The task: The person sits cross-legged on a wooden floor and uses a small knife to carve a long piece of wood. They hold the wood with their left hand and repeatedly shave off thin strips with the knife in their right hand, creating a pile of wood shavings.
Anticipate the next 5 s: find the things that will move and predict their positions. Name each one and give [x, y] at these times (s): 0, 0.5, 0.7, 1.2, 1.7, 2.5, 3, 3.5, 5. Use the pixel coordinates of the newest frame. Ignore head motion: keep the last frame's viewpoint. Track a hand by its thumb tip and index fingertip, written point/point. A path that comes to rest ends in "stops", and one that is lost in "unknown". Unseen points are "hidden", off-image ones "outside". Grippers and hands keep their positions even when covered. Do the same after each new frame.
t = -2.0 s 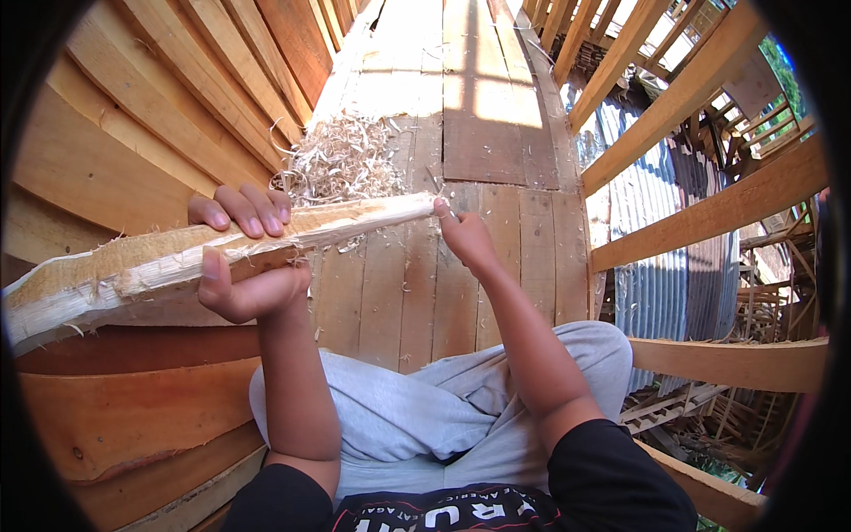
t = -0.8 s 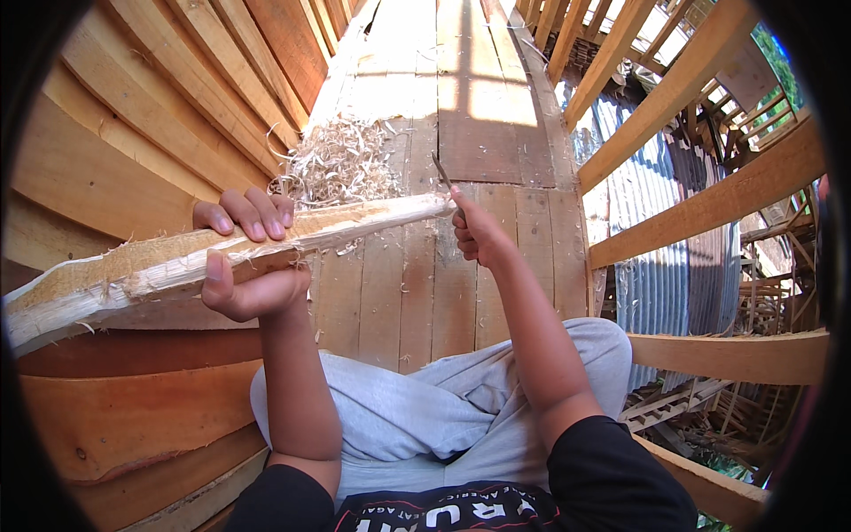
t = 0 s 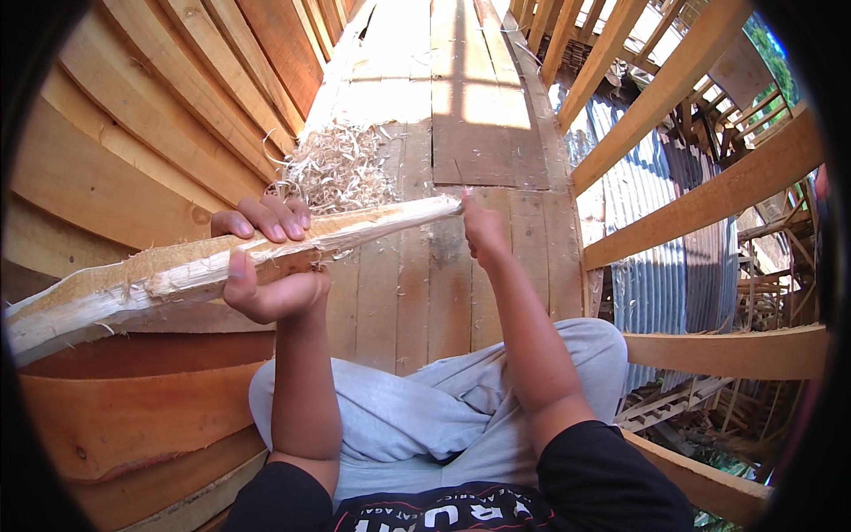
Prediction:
long tapered piece of wood: [253, 253] [221, 258] [194, 258] [171, 263] [169, 260] [185, 258] [201, 256] [199, 264] [160, 274]
small carving knife: [467, 189] [472, 181] [406, 123] [323, 141] [320, 128] [438, 226] [428, 221] [449, 233] [457, 225]
left hand: [236, 259]/[246, 229] [197, 267]/[213, 234] [200, 268]/[215, 232] [195, 270]/[204, 236] [195, 266]/[206, 234] [215, 265]/[224, 229] [218, 263]/[227, 230] [216, 269]/[228, 233] [192, 293]/[199, 246]
right hand: [469, 191]/[470, 225] [465, 178]/[470, 214] [405, 134]/[423, 166] [329, 148]/[349, 139] [333, 133]/[349, 128] [444, 233]/[444, 248] [432, 229]/[441, 248] [446, 219]/[452, 242] [474, 237]/[469, 225]

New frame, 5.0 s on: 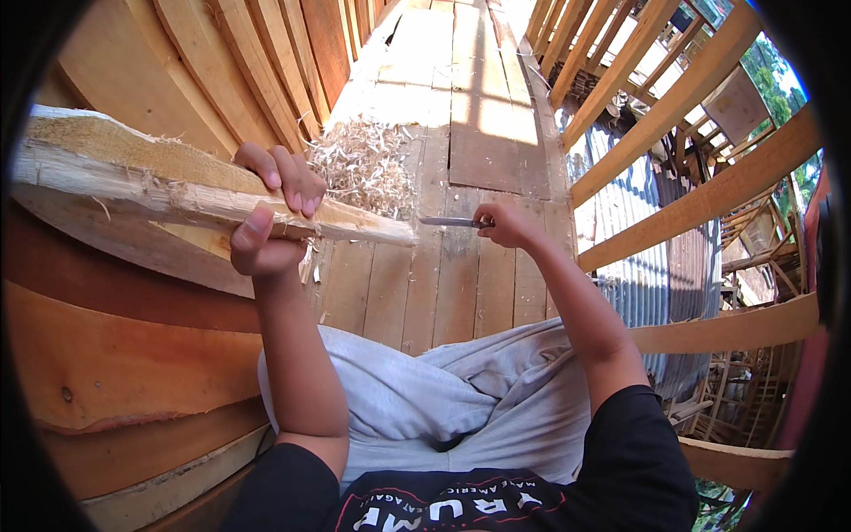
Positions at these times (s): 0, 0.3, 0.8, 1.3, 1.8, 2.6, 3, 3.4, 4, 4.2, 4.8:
long tapered piece of wood: [226, 197] [242, 197] [254, 202] [242, 195] [224, 202] [225, 203] [227, 200] [226, 194] [231, 188] [224, 189] [221, 166]
small carving knife: [465, 222] [445, 277] [468, 255] [483, 210] [441, 243] [439, 232] [438, 206] [424, 164] [422, 161] [445, 159] [474, 186]
left hand: [263, 217]/[269, 181] [261, 217]/[271, 182] [248, 218]/[261, 181] [249, 211]/[262, 180] [233, 222]/[248, 186] [231, 223]/[244, 189] [233, 221]/[248, 189] [241, 216]/[253, 185] [243, 210]/[254, 181] [248, 207]/[259, 178] [289, 188]/[288, 167]
right hand: [480, 234]/[476, 224] [466, 270]/[455, 264] [484, 242]/[477, 233] [482, 218]/[486, 215] [434, 234]/[438, 231] [430, 218]/[435, 220] [430, 194]/[437, 187] [430, 163]/[430, 165] [425, 163]/[417, 157] [449, 166]/[445, 158] [485, 216]/[483, 200]

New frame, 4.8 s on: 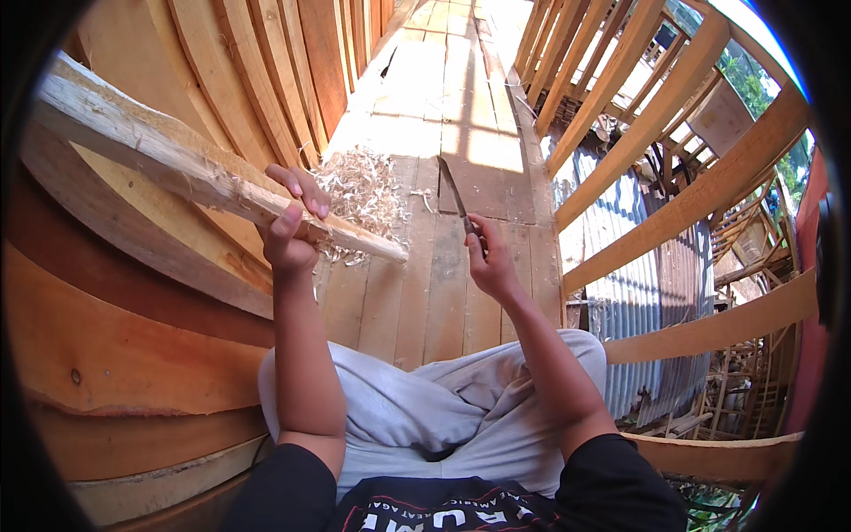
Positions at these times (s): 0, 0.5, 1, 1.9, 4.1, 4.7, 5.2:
long tapered piece of wood: [239, 186] [241, 216] [241, 225] [210, 237] [198, 250] [192, 248] [204, 224]
small carving knife: [463, 213] [430, 292] [412, 311] [388, 301] [394, 271] [402, 271] [369, 288]
left hand: [299, 209]/[297, 191] [252, 226]/[256, 199] [225, 237]/[235, 206] [208, 247]/[214, 215] [166, 254]/[178, 221] [164, 223]/[174, 217] [183, 191]/[199, 205]
right hand: [473, 241]/[471, 226] [458, 288]/[444, 282] [434, 303]/[423, 298] [416, 302]/[406, 294] [422, 280]/[415, 271] [431, 276]/[423, 267] [398, 290]/[390, 282]

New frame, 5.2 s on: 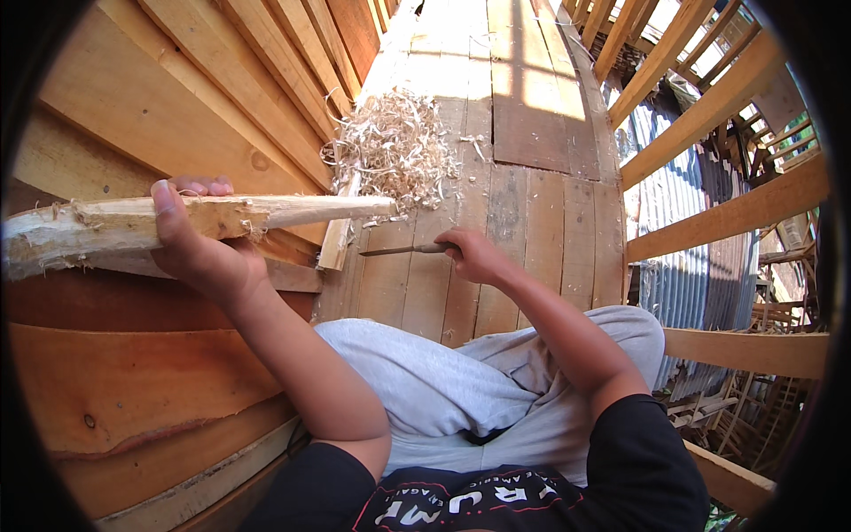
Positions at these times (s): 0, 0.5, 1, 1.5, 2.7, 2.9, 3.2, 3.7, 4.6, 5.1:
long tapered piece of wood: [193, 219] [194, 219] [197, 228] [203, 215] [212, 198] [208, 198] [203, 205] [196, 202] [290, 146] [348, 153]
small carving knife: [414, 249] [404, 243] [440, 236] [496, 242] [511, 161] [512, 163] [479, 159] [476, 199] [497, 202] [474, 213]
left hand: [157, 186]/[185, 195] [161, 185]/[189, 194] [169, 205]/[188, 192] [195, 204]/[205, 180] [220, 188]/[226, 169] [222, 188]/[230, 171] [217, 191]/[223, 172] [210, 189]/[215, 170] [370, 166]/[355, 121] [363, 169]/[375, 123]
right hand: [447, 251]/[438, 242] [433, 252]/[425, 243] [468, 239]/[465, 231] [528, 232]/[513, 228] [517, 185]/[522, 173] [505, 183]/[507, 170] [477, 189]/[487, 165] [468, 232]/[474, 205] [500, 213]/[496, 228] [480, 227]/[485, 236]

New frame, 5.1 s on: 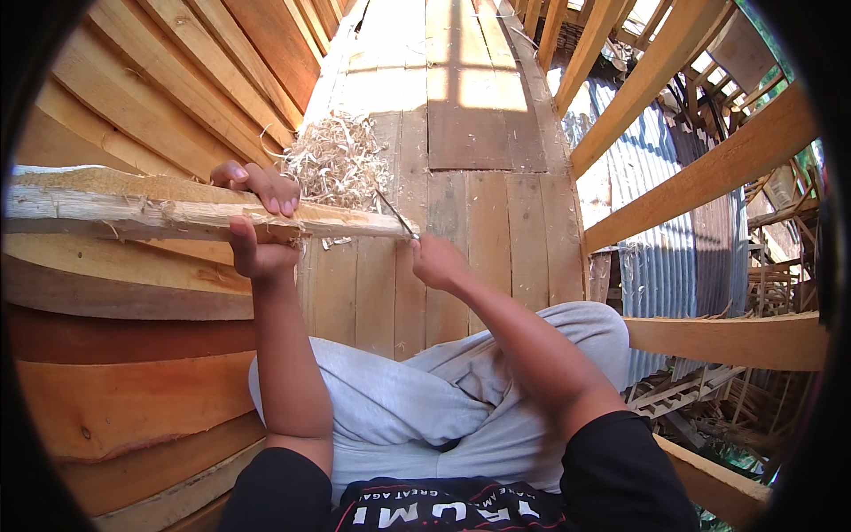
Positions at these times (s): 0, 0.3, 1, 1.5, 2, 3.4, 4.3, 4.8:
long tapered piece of wood: [223, 213] [227, 223] [225, 225] [219, 234] [223, 227] [237, 254] [229, 231] [228, 228]
small carving knife: [407, 227] [400, 232] [410, 232] [386, 238] [410, 230] [412, 236] [402, 233] [401, 233]
left hand: [231, 226]/[247, 179] [226, 229]/[237, 183] [230, 233]/[239, 192] [231, 247]/[239, 216] [233, 234]/[240, 207] [269, 300]/[270, 241] [213, 236]/[226, 214] [222, 232]/[233, 207]
right hand: [413, 240]/[422, 248] [406, 242]/[414, 249] [411, 246]/[422, 251] [399, 249]/[410, 249] [419, 250]/[427, 252] [425, 264]/[429, 264] [404, 250]/[415, 253] [405, 244]/[415, 252]

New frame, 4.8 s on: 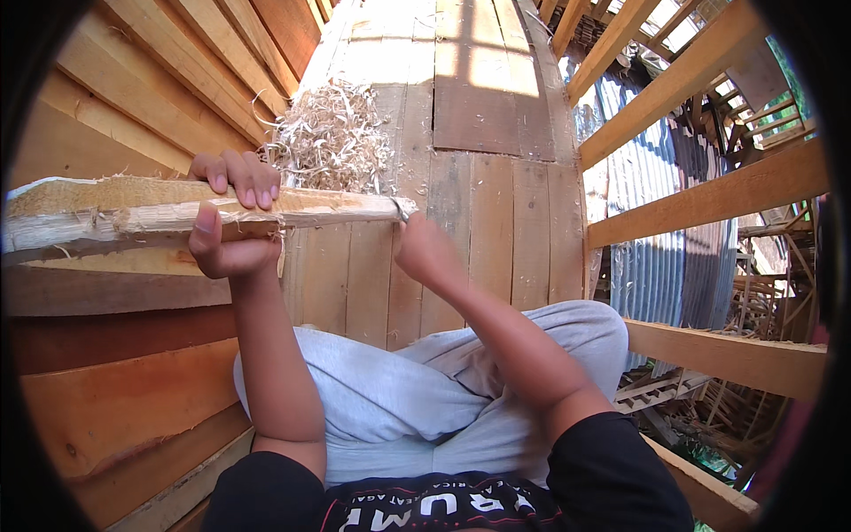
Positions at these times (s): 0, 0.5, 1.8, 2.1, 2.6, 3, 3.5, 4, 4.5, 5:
long tapered piece of wood: [213, 210] [203, 216] [212, 212] [212, 214] [208, 223] [216, 220] [219, 227] [204, 228] [201, 217] [133, 281]
small carving knife: [402, 215] [378, 222] [406, 217] [408, 218] [415, 227] [417, 230] [420, 233] [427, 239] [435, 248] [433, 237]
left hand: [205, 216]/[219, 184] [205, 221]/[218, 191] [217, 219]/[227, 188] [222, 219]/[228, 187] [230, 227]/[233, 196] [240, 228]/[246, 194] [245, 235]/[253, 201] [242, 234]/[250, 202] [243, 222]/[248, 193] [157, 277]/[158, 240]
right hand: [405, 228]/[414, 236] [389, 236]/[402, 241] [422, 250]/[422, 252] [425, 252]/[425, 251] [428, 255]/[428, 258] [424, 256]/[425, 256] [430, 267]/[428, 267] [437, 271]/[438, 272] [445, 272]/[446, 270] [435, 264]/[442, 271]

